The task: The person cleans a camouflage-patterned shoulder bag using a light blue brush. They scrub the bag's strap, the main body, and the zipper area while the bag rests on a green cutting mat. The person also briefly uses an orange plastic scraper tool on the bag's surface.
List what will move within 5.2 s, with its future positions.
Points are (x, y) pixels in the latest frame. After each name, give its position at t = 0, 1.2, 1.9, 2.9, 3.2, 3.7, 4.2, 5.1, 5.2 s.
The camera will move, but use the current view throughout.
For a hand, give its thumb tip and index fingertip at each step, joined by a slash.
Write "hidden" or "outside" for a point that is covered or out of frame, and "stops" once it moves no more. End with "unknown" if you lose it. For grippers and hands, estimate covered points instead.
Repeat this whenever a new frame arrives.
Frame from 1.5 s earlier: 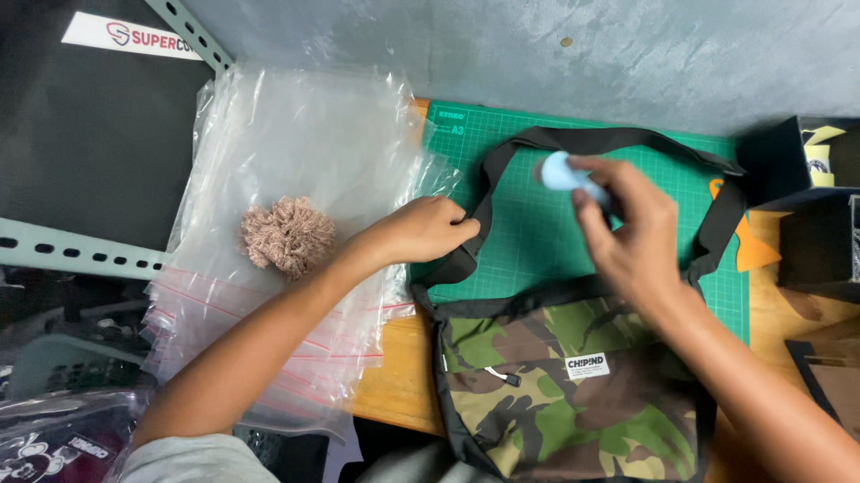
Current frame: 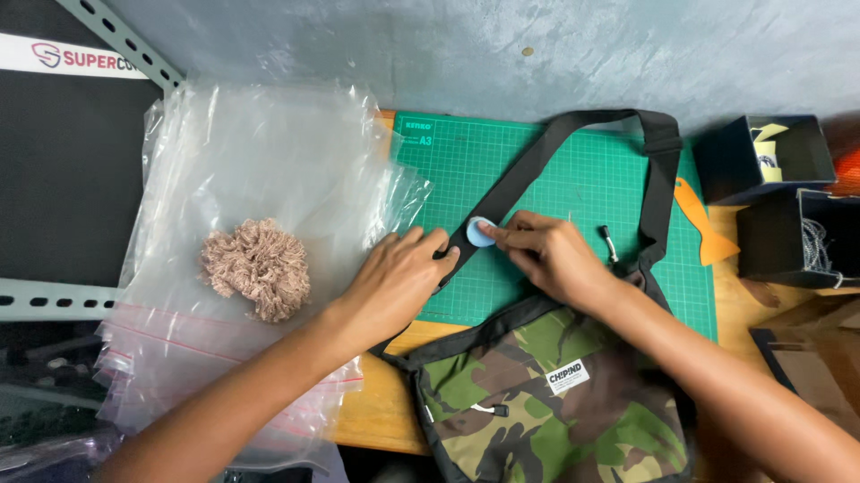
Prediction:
camouflage shoulder bag: (554, 389) (549, 392) (547, 388) (554, 368) stops
light blue brush: (497, 235) (582, 176) (522, 228) (533, 177) (528, 187) (555, 148) (527, 179) (597, 174) (593, 180)
left hand: (426, 278)/(449, 261) (456, 270)/(456, 245) (455, 337)/(460, 306) (484, 303)/(495, 269) (479, 305)/(493, 271) (460, 325)/(474, 301) (473, 339)/(486, 282) (475, 273)/(482, 234) (481, 260)/(459, 191)
right hand: (505, 250)/(490, 245) (582, 186)/(568, 166) (533, 238)/(514, 231) (544, 194)/(528, 184) (529, 200)/(529, 195) (550, 156)/(546, 137) (524, 191)/(519, 172) (586, 189)/(584, 151) (595, 195)/(587, 164)

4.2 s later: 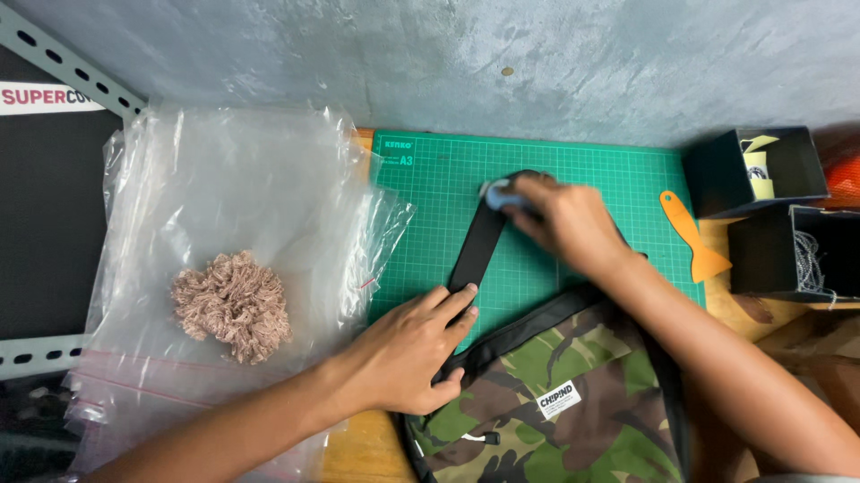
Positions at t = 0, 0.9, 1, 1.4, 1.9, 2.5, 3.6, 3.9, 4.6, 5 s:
light blue brush: (513, 200) (585, 192) (581, 197) (631, 182) (569, 213) (535, 253) (588, 204) (550, 210) (632, 198) (635, 181)
left hand: (461, 373)/(473, 310) (462, 301)/(468, 260) (468, 285)/(443, 215) (440, 275)/(457, 233) (452, 280)/(456, 290) (443, 300)/(493, 264) (477, 279)/(501, 274) (482, 283)/(506, 271) (484, 288)/(519, 257) (479, 222)/(518, 213)
right hand: (511, 212)/(505, 193) (575, 208)/(571, 168) (583, 212)/(574, 181) (631, 191)/(631, 172) (570, 212)/(558, 213) (533, 251)/(523, 242) (574, 217)/(579, 206) (536, 221)/(544, 212) (622, 197)/(624, 188) (623, 176)/(625, 169)

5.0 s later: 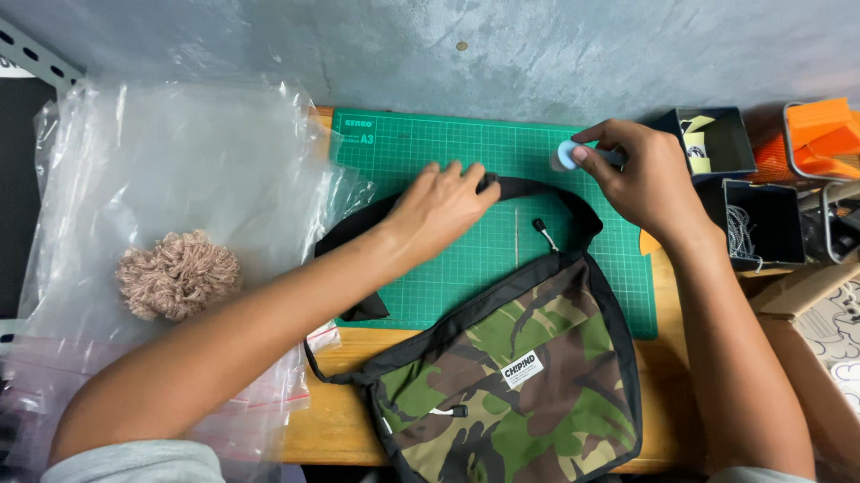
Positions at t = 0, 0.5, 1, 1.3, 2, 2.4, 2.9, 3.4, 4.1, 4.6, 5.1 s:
camouflage shoulder bag: (511, 376) (503, 378) (502, 378) (506, 378) (506, 398) (510, 348) (624, 286) (519, 281) (519, 282) (515, 281) (516, 289)
light blue brush: (587, 157) (483, 178) (485, 169) (609, 216) (558, 332) (457, 341) (561, 315) (629, 298) (592, 366) (583, 395) (569, 324)
left hand: (442, 202)/(479, 192) (419, 147)/(427, 162) (421, 149)/(427, 167) (416, 148)/(434, 146) (377, 455)/(356, 414) (439, 285)/(423, 272) (405, 343)/(422, 273) (410, 258)/(404, 250) (478, 362)/(465, 356) (462, 342)/(453, 316) (421, 291)/(397, 237)
right hand: (576, 152)/(578, 146) (472, 184)/(470, 177) (480, 174)/(477, 162) (613, 213)/(599, 211) (517, 354)/(516, 315) (422, 354)/(441, 252) (820, 184)/(781, 178) (600, 310)/(615, 263) (595, 351)/(578, 336) (595, 393)/(553, 354) (589, 332)/(555, 305)

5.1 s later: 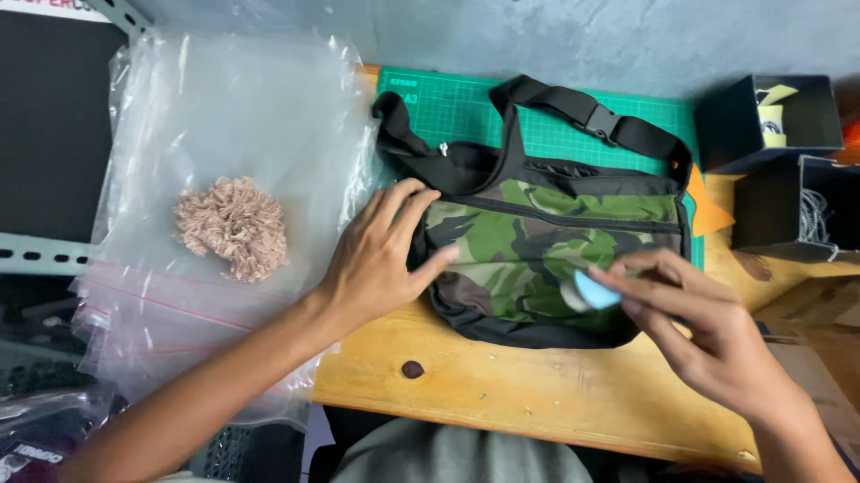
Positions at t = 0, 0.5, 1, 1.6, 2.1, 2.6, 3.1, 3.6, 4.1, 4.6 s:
camouflage shoulder bag: (554, 252) (532, 252) (539, 252) (543, 252) (539, 257) (546, 259) (542, 261) (551, 263) stops
light blue brush: (607, 291) (508, 91) (527, 176) (610, 196) (542, 187) (473, 175) (504, 194) (655, 197) (640, 183) (628, 196)
left hand: (455, 248)/(436, 192) (426, 229)/(412, 104) (437, 232)/(429, 154) (433, 230)/(428, 153) (430, 236)/(441, 167) (433, 228)/(453, 203) (433, 226)/(453, 204) (430, 228)/(453, 202) (429, 235)/(450, 230) (342, 212)/(332, 203)
right hand: (629, 301)/(594, 270) (509, 102)/(499, 43) (536, 177)/(520, 166) (652, 205)/(604, 187) (556, 193)/(537, 190) (479, 170)/(468, 173) (519, 188)/(499, 195) (692, 230)/(645, 198) (644, 193)/(638, 178) (633, 207)/(624, 185)

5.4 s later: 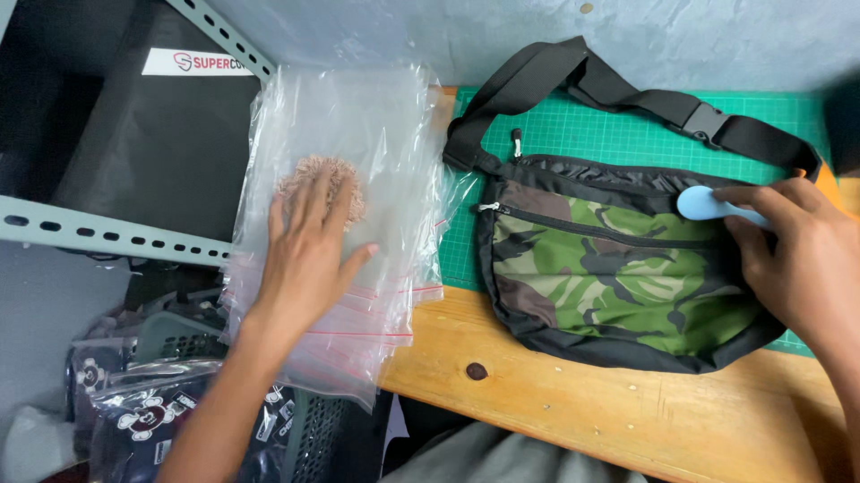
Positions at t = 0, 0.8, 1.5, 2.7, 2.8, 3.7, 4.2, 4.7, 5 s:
camouflage shoulder bag: (621, 266) (626, 260) (612, 263) (601, 260) (602, 260) (590, 264) (590, 263) (584, 269) (582, 273)
light blue brush: (726, 208) (775, 187) (776, 196) (755, 203) (766, 205) (706, 220) (786, 165) (821, 199) (748, 200)
left hand: (375, 245)/(348, 175) (652, 200)/(656, 192) (650, 268)/(656, 230) (636, 266)/(637, 244) (636, 266)/(638, 245) (620, 273)/(631, 244) (645, 259)/(628, 244) (623, 277)/(612, 246) (602, 286)/(667, 240)
right hand: (733, 221)/(720, 194) (782, 195)/(774, 174) (776, 200)/(779, 196) (790, 204)/(746, 196) (791, 199)/(763, 198) (716, 206)/(693, 212) (812, 163)/(778, 151) (818, 189)/(820, 199) (747, 192)/(754, 186)

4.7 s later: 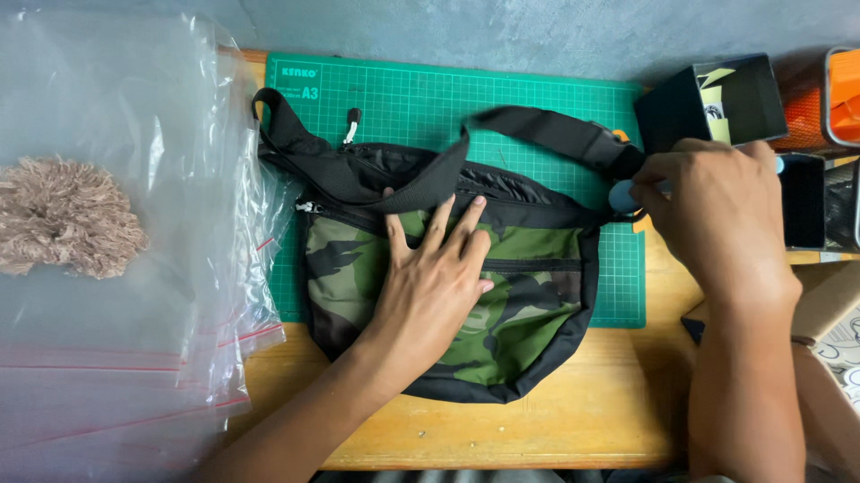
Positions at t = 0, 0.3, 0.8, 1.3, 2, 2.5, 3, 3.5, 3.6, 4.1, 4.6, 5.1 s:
camouflage shoulder bag: (449, 274) (447, 275) (436, 275) stops
light blue brush: (640, 192) (590, 199) (602, 238) (538, 179) (539, 169) stops
orange plastic scraper: (622, 140) (622, 140) (622, 140) (622, 140) (638, 168) (716, 124) (529, 188) (528, 187) (526, 191) (530, 174) (533, 179) (519, 179)
left hand: (488, 284)/(475, 254) (468, 292)/(524, 241) (514, 295)/(508, 249) (511, 300)/(512, 251) (511, 302)/(511, 249) (512, 299)/(511, 249) (510, 301)/(510, 247) (510, 301)/(511, 247) (511, 301)/(510, 246) (510, 300)/(510, 247) (510, 300)/(510, 261) (509, 300)/(507, 268)
right hand: (640, 185)/(640, 194) (592, 196)/(596, 187) (596, 243)/(601, 233) (535, 177)/(532, 166) (655, 198)/(660, 195) (688, 155)/(715, 146) (528, 202)/(534, 207) (527, 196)/(532, 207) (532, 200)/(536, 208) (532, 194)/(544, 195) (541, 202)/(556, 210) (518, 194)/(528, 198)

